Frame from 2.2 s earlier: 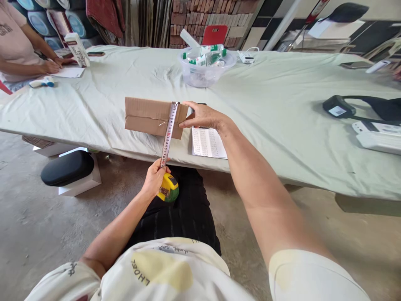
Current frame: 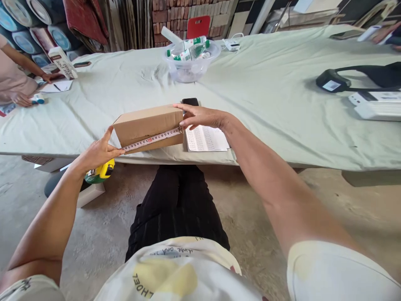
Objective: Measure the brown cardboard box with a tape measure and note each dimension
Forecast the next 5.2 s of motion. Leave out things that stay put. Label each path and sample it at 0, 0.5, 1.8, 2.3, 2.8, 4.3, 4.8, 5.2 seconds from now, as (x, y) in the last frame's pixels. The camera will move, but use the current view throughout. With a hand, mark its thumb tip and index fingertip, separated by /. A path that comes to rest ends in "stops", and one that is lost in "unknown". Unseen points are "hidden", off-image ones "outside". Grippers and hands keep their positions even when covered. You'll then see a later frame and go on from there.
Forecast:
brown cardboard box: (148, 129) (148, 128) (151, 127) (148, 126) (149, 114) (161, 96) stops
yellow and green tape measure: (100, 171) (102, 161) (110, 161) (110, 170) (128, 153) (161, 129) (202, 150) (211, 159)
black and clear pen: hidden (221, 126) (221, 126) (221, 126) (221, 126) (263, 127) (256, 126) (253, 133)
left hand: (126, 151)/(112, 125) (126, 145)/(121, 138) (123, 148)/(123, 128) (120, 156)/(109, 132) (134, 138)/(127, 122) (159, 116)/(149, 106) (204, 128)/(206, 125) (219, 137)/(223, 134)
right hand: (179, 127)/(171, 106) (177, 142)/(169, 115) (171, 141)/(172, 119) (176, 140)/(180, 110) (165, 133)/(174, 104) (251, 121)/(252, 120) (236, 120)/(237, 123) (227, 130)/(229, 131)

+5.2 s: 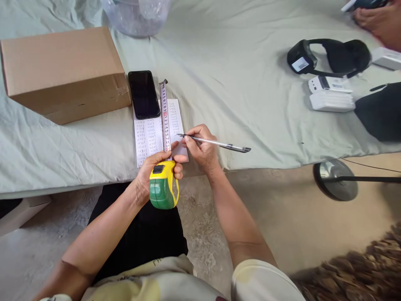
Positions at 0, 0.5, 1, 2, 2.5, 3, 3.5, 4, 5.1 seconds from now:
yellow and green tape measure: (164, 185) (163, 188) (142, 209) (101, 284) outside hidden (166, 199) (176, 187) (176, 188)
black and clear pen: (214, 143) (213, 134) (211, 135) (210, 139) (213, 138) (210, 137) (212, 138) (215, 138) (211, 139)
left hand: (172, 152)/(180, 142) (173, 154)/(180, 142) (154, 176)/(160, 175) unknown

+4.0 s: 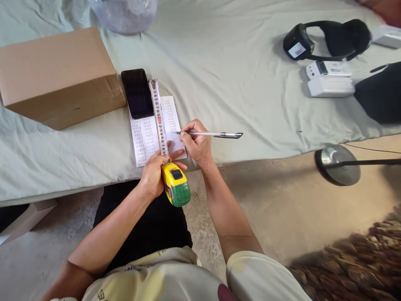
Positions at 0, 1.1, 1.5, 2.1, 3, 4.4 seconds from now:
black and clear pen: (210, 134) (202, 135) (201, 136) (204, 135) stops

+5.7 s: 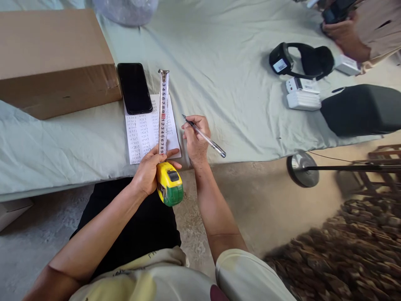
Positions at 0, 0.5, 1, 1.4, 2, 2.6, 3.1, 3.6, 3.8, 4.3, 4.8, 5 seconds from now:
brown cardboard box: (55, 62) (55, 62) (55, 62) (55, 62) (55, 62) (49, 104) (33, 119) (10, 141) (13, 129) (18, 125) stops
yellow and green tape measure: (169, 184) (168, 185) (167, 188) (156, 208) (49, 172) (31, 186) (58, 241) (82, 241) (87, 222) (90, 226) stops
black and clear pen: (204, 136) (188, 134) (175, 129) stops
left hand: (168, 157)/(168, 143) (168, 158)/(169, 143) (169, 160)/(172, 146) (157, 176)/(165, 161) (13, 153)/(3, 130) outside (26, 209)/(32, 194) (71, 212)/(82, 198) (74, 196)/(81, 184) (77, 200)/(84, 182) stops
right hand: (187, 123)/(187, 122) (182, 128)/(179, 114) (187, 119)/(175, 109) (189, 120)/(178, 109) (117, 96)/(118, 63) (88, 97)/(111, 81) unknown

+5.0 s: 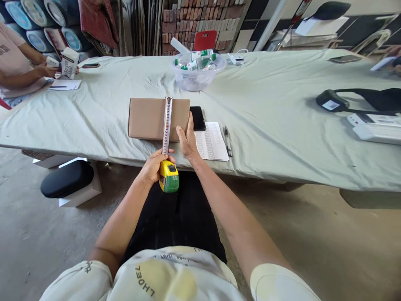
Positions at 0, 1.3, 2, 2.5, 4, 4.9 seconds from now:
yellow and green tape measure: (169, 176) (107, 149) (108, 155) (103, 145) (110, 146) (115, 155)
left hand: (170, 156)/(172, 152) (127, 141)/(133, 125) (126, 147)/(126, 147) (124, 138)/(129, 128) (128, 140)/(136, 129) (126, 135)/(131, 120)
right hand: (177, 125)/(189, 111) (173, 127)/(172, 119) (180, 138)/(179, 137) (181, 134)/(181, 124) (185, 124)/(180, 118) (182, 122)/(185, 107)

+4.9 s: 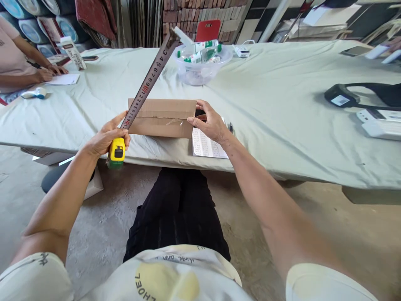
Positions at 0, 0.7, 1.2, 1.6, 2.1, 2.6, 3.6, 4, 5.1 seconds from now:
brown cardboard box: (162, 118) (161, 112) (161, 113) (161, 110) (151, 112) stops
yellow and green tape measure: (117, 153) (163, 185) (170, 193) (171, 184) (154, 151) (200, 154) (217, 166) stops
black and clear pen: (231, 127) (231, 127) (231, 127) (231, 127) (231, 127) (231, 127) (273, 124) (248, 146) (249, 141)
left hand: (128, 132)/(132, 116) (169, 157)/(171, 157) (175, 162)/(175, 164) (171, 157)/(171, 156) (150, 127)/(148, 126) (208, 128)/(211, 126) (222, 148)/(222, 146) stops
right hand: (187, 118)/(190, 101) (187, 112)/(188, 97) (187, 111)/(187, 98) (186, 111)/(189, 96) (218, 121)/(210, 117) (233, 136)/(227, 133) (255, 125)/(248, 127) (232, 140)/(237, 139) (227, 141)/(227, 143)

